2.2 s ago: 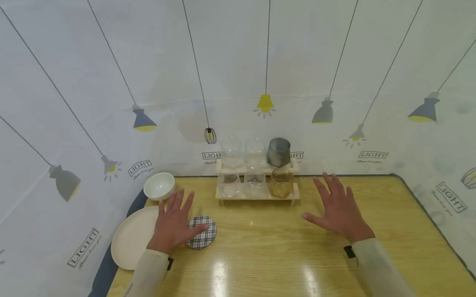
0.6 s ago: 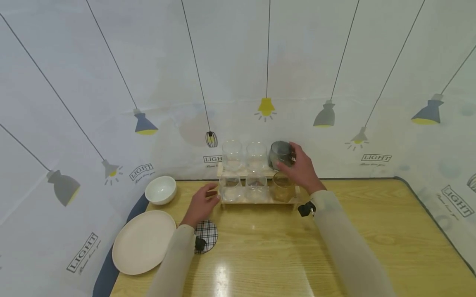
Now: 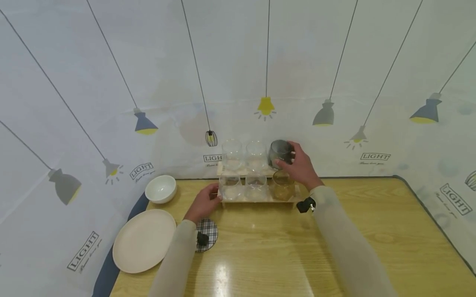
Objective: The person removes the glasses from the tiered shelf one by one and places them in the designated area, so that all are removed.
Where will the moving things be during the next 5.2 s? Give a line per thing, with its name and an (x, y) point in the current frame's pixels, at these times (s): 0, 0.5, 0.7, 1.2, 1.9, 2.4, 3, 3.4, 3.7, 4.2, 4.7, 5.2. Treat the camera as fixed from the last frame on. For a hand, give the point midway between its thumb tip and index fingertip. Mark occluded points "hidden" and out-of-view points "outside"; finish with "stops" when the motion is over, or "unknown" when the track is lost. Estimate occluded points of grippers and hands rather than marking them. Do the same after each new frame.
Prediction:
smoky gray glass: (280, 154) (285, 152) (286, 153) (279, 173) (249, 215) (236, 230) stops
right hand: (280, 151) (285, 149) (287, 151) (279, 170) (249, 211) (236, 223) (234, 221) (239, 204) (243, 194) (256, 164) (257, 150) (256, 149)

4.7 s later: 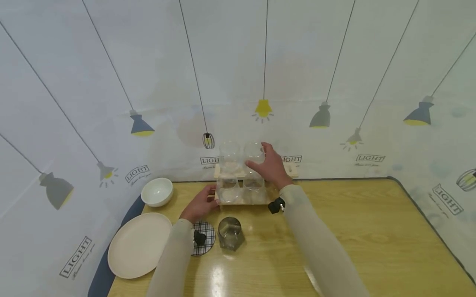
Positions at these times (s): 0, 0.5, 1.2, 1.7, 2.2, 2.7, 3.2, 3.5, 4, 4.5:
clear gold-rimmed glass: (254, 155) (256, 154) (257, 166) (258, 185) (262, 213) (261, 229) stops
right hand: (254, 151) (254, 150) (257, 161) (257, 181) (260, 207) (259, 223) (261, 225) (262, 218) (261, 195) (247, 164)

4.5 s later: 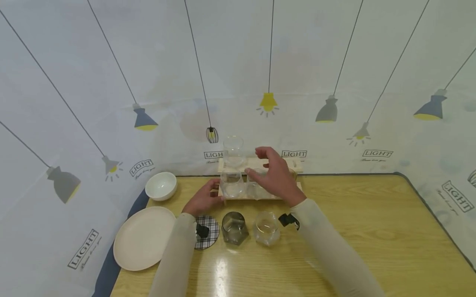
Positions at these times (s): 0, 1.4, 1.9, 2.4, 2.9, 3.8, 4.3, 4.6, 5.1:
clear gold-rimmed glass: (234, 150) (237, 148) (259, 161) (284, 186) (299, 210) (294, 221) stops
right hand: (251, 159) (237, 146) (257, 159) (280, 182) (294, 204) (291, 215) (293, 202) (293, 186) (284, 176)

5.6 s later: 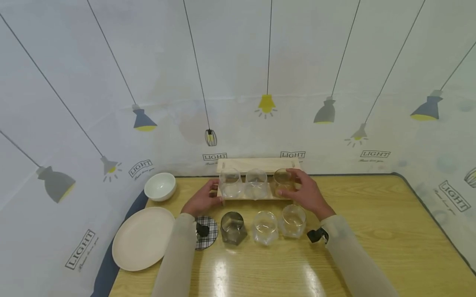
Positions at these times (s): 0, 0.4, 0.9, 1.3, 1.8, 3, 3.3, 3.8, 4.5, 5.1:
amber glass: (283, 183) (286, 182) (284, 190) (273, 208) (261, 231) (234, 263) (233, 266) stops
right hand: (280, 179) (284, 178) (283, 186) (272, 204) (260, 225) (232, 256) (230, 260) (232, 257) (250, 213) (260, 178)

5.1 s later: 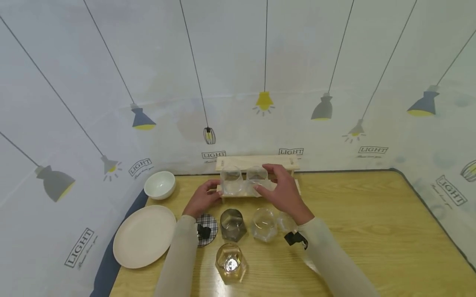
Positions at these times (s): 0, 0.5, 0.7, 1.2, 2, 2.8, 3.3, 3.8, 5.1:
clear iridescent glass: (257, 181) (256, 180) (257, 180) (257, 181) (264, 198) (267, 236) (265, 254) (266, 257) (265, 258)
right hand: (258, 175) (255, 173) (256, 175) (255, 175) (260, 192) (263, 230) (262, 248) (262, 249) (261, 218)

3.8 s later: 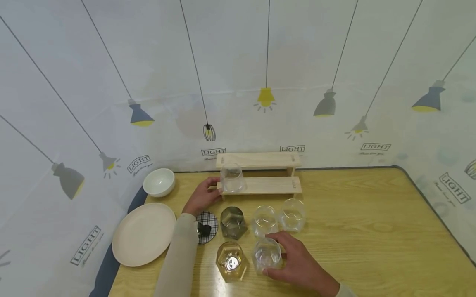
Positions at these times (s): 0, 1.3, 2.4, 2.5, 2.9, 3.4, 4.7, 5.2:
clear faceted glass: (233, 177) (233, 177) (233, 177) (233, 177) (232, 178) (232, 178) (258, 193) (281, 212)
right hand: (263, 248) (263, 217) (241, 171) (239, 168) (231, 167) (231, 171) (254, 186) (277, 203)

